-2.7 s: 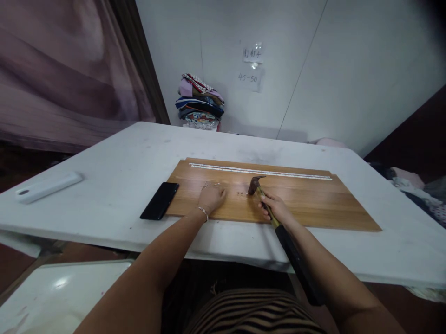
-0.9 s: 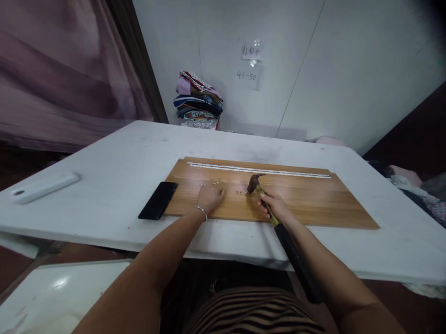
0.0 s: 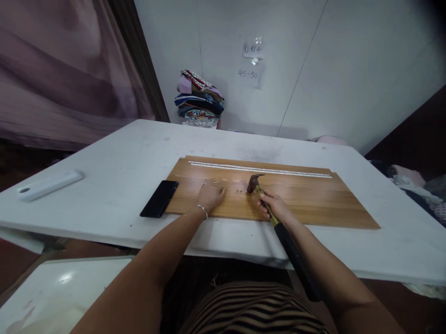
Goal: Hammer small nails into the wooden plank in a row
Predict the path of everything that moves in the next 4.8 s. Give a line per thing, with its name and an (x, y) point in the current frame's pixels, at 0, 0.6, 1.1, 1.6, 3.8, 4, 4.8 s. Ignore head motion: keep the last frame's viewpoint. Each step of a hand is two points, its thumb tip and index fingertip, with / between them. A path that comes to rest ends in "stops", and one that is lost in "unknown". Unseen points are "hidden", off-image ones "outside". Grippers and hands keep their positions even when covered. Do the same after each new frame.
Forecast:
left hand: (225, 188)/(222, 194) (225, 188)/(222, 195) (224, 188)/(221, 194) (224, 187)/(221, 193) (219, 181)/(218, 187) stops

